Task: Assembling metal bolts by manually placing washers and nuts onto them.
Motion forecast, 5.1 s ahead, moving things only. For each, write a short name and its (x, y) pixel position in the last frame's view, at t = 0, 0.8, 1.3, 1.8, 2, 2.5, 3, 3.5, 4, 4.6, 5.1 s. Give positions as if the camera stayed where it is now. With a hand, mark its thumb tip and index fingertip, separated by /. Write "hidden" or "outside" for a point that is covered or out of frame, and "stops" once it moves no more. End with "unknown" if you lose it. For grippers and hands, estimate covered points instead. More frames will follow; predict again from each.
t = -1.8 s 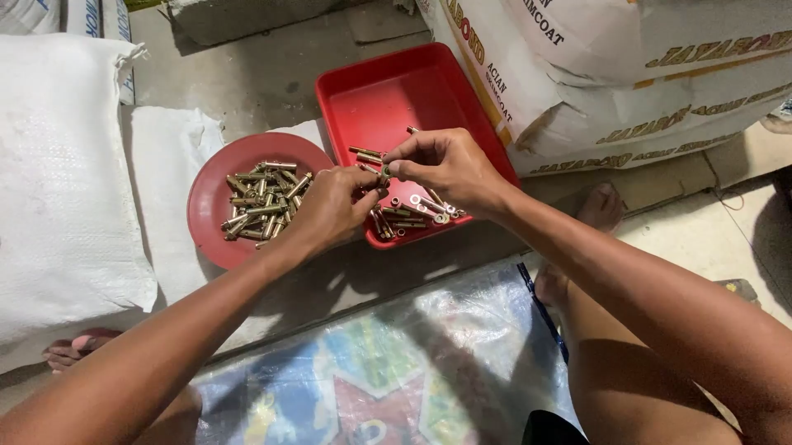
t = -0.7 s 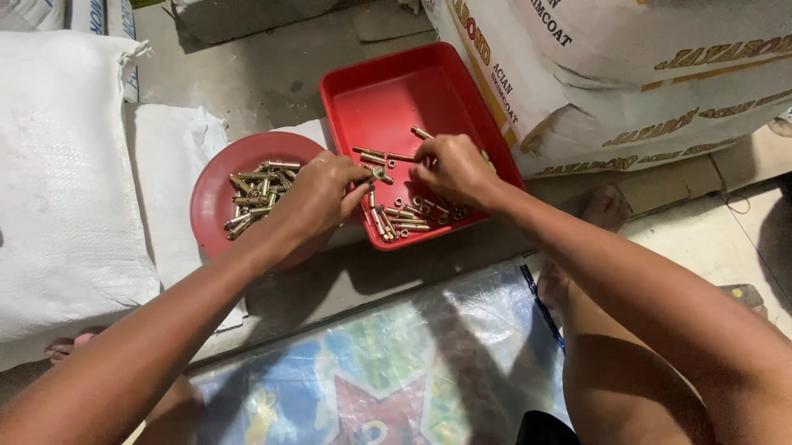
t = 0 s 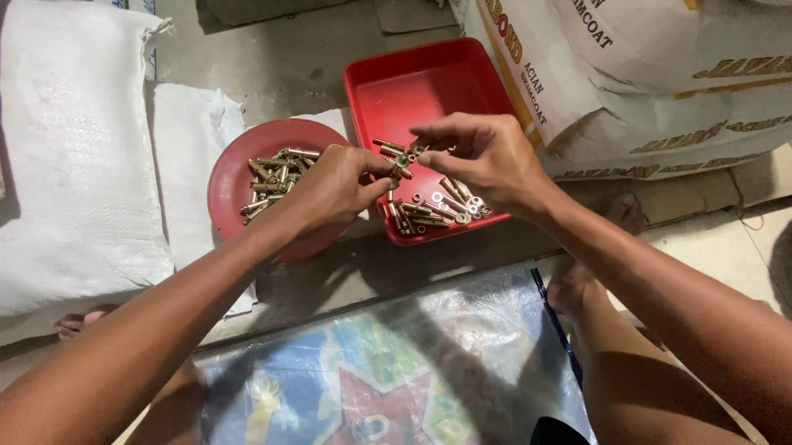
brass sleeve anchor bolt: (398, 168) (410, 174) (419, 187) (416, 185) (422, 181) (422, 182) (424, 184) (423, 180) (427, 181) (414, 151) (355, 138)
small metal nut: (418, 151) (407, 162) (420, 177) (423, 176) (433, 171) (435, 174) (436, 176) (433, 173) (441, 175) (435, 152) (372, 133)
left hand: (388, 187)/(397, 181) (401, 196)/(400, 200) (403, 204)/(412, 205) (405, 202)/(409, 201) (399, 198)/(419, 196) (405, 198)/(424, 193) (403, 201)/(420, 195) (402, 198)/(416, 193) (404, 195)/(413, 190) (390, 143)/(398, 152) (331, 141)/(339, 138)
right hand: (422, 162)/(418, 134) (416, 169)/(405, 150) (439, 187)/(415, 170) (445, 181)/(422, 158) (444, 173)/(434, 168) (440, 180)/(427, 161) (442, 158)/(459, 180) (442, 178)/(437, 170) (435, 160)/(438, 168) (435, 163)/(433, 142) (372, 140)/(366, 123)

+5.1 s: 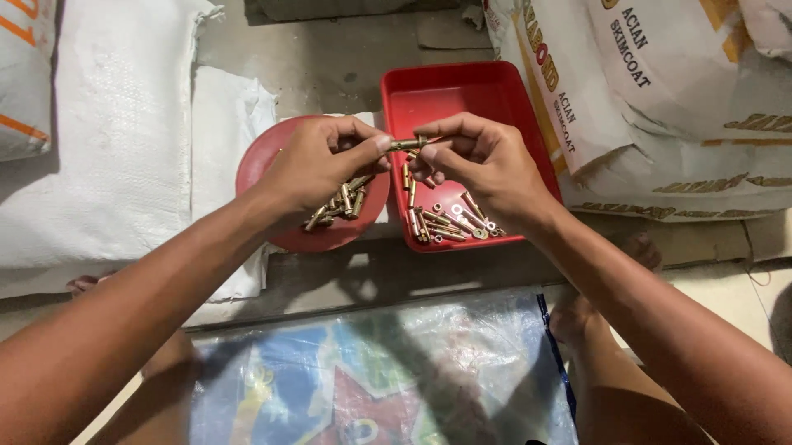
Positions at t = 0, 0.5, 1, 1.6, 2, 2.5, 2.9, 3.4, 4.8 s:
brass sleeve anchor bolt: (406, 145) (365, 150) hidden hidden hidden hidden hidden hidden hidden
small metal nut: (424, 142) (383, 150) hidden hidden hidden hidden hidden hidden hidden
left hand: (382, 144)/(388, 142) (346, 154)/(345, 147) (290, 217)/(297, 160) (94, 291)/(66, 292) (86, 287)/(73, 283) (388, 296)/(389, 276) (402, 210)/(408, 191) (406, 190)/(421, 170) (422, 182)/(425, 171)
right hand: (424, 150)/(419, 132) (381, 151)/(377, 144) (361, 177)/(353, 147) (462, 222)/(457, 204) (461, 231)/(457, 219) (492, 217)/(490, 204) (470, 218)/(475, 200) (454, 218)/(461, 199) (477, 171)/(477, 163)

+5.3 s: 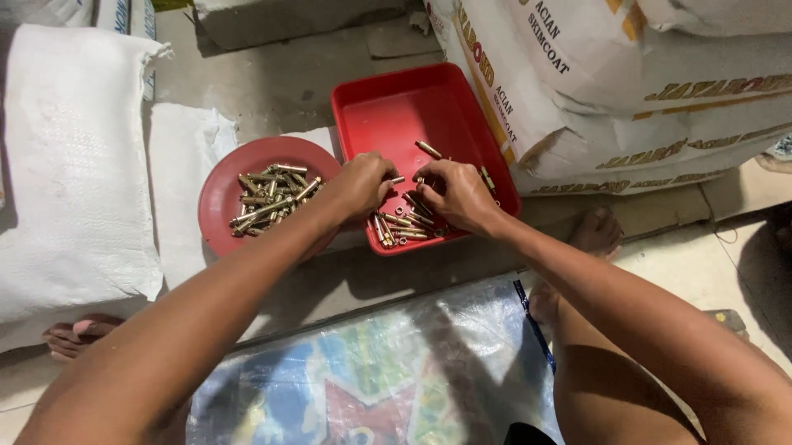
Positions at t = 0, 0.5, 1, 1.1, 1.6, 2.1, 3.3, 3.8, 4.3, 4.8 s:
brass anchor sleeve: (396, 180) (396, 115) (410, 108) (410, 110) (419, 158) (416, 171) (404, 186) (420, 189) (427, 207) (422, 193)
thin threaded bolt: (421, 180) (432, 161) (443, 172) (445, 174) (455, 185) (449, 183) (424, 193) hidden hidden hidden
left hand: (389, 185)/(392, 181) (397, 128)/(394, 119) (421, 112)/(407, 109) (422, 115)/(408, 113) (427, 162)/(418, 153) (417, 172)/(414, 166) (411, 196)/(423, 203) (417, 203)/(412, 198) (412, 221)/(413, 213) (413, 206)/(414, 200)
right hand: (424, 188)/(420, 177) (439, 167)/(433, 158) (473, 160)/(457, 148) (475, 175)/(453, 152) (449, 201)/(449, 180) (432, 189)/(432, 176) (422, 203)/(414, 182) (459, 196)/(453, 183) (448, 194)/(450, 185) (451, 176)/(452, 166)

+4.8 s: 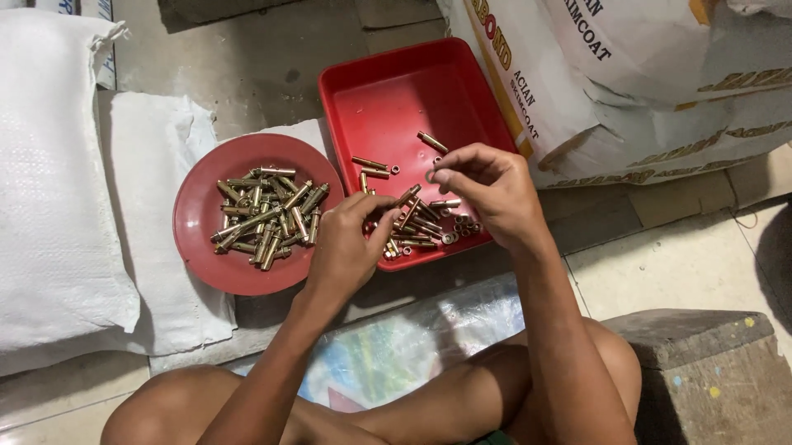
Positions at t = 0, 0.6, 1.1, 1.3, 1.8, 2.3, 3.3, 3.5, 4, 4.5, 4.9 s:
brass anchor sleeve: (405, 198) (405, 198) (367, 182) (383, 202) (387, 213) (386, 214) (387, 209) (392, 212) (399, 212) stops
small metal washer: (432, 176) (413, 188) (378, 176) (396, 199) (402, 212) (402, 213) (403, 204) (406, 208) (415, 209) stops
left hand: (395, 214)/(396, 206) (400, 214)/(400, 206) (359, 198)/(361, 186) (370, 213)/(372, 201) (375, 225)/(374, 212) (374, 226)/(375, 214) (376, 222)/(379, 210) (379, 222)/(381, 211) (385, 223)/(387, 212) stops
right hand: (438, 180)/(439, 168) (416, 193)/(415, 183) (427, 210)/(421, 199) (406, 216)/(406, 208) (404, 225)/(420, 223) (403, 223)/(411, 210) (413, 210)/(408, 199) (416, 213)/(412, 203) (431, 220)/(426, 192) (429, 217)/(426, 200) (433, 216)/(429, 202)

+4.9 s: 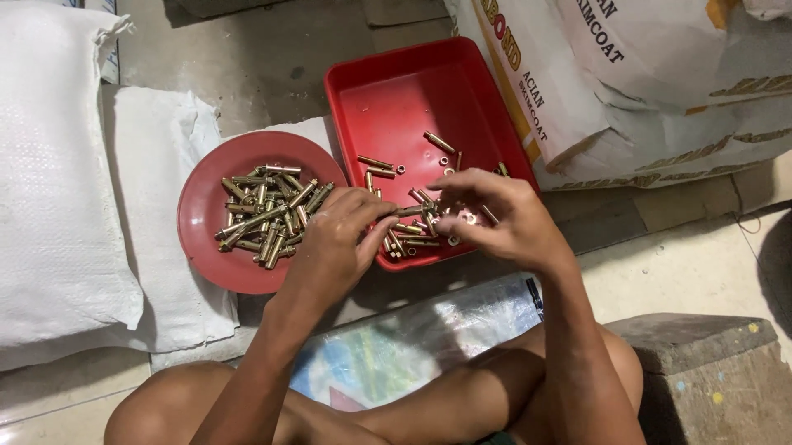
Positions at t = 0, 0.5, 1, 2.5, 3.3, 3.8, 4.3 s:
brass anchor sleeve: (410, 211) (412, 214) (413, 215) (342, 219) hidden hidden hidden
small metal nut: (431, 209) (433, 213) (433, 214) (373, 214) hidden hidden hidden
left hand: (393, 222)/(395, 209) (393, 224)/(397, 213) (397, 223)/(396, 211) (329, 228)/(336, 227) (347, 215)/(345, 192) (398, 230)/(406, 216) (410, 220)/(408, 200)
right hand: (441, 214)/(436, 200) (449, 199)/(456, 226) (437, 224)/(429, 203) (371, 222)/(375, 217) (476, 207)/(476, 186) (448, 232)/(441, 210) (457, 202)/(447, 185)

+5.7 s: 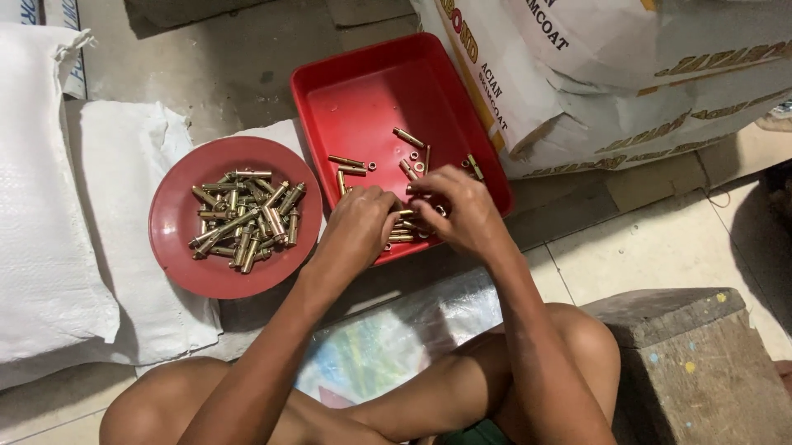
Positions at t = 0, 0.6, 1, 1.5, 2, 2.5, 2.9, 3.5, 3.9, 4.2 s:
thin threaded bolt: hidden (406, 199) (433, 186) (430, 181) (435, 178) (435, 190) (442, 184) (392, 196) hidden hidden
brass anchor sleeve: hidden hidden hidden hidden (406, 198) (409, 200) (408, 199) (387, 195) (399, 235) (410, 221)
left hand: (394, 218)/(394, 208) (385, 212)/(391, 200) (395, 236)/(399, 215) (412, 233)/(416, 218) (392, 210)/(399, 200) (394, 216)/(397, 203) (393, 212)/(398, 199) (399, 206)/(394, 193) (397, 215)/(393, 248) (396, 226)/(405, 237)
right hand: (420, 205)/(413, 184) (415, 203)/(411, 195) (444, 175)/(440, 174) (433, 172)/(430, 171) (452, 169)/(442, 161) (447, 181)/(437, 169) (469, 171)/(457, 159) (397, 225)/(393, 200) (382, 257)/(402, 195) (395, 242)/(407, 192)

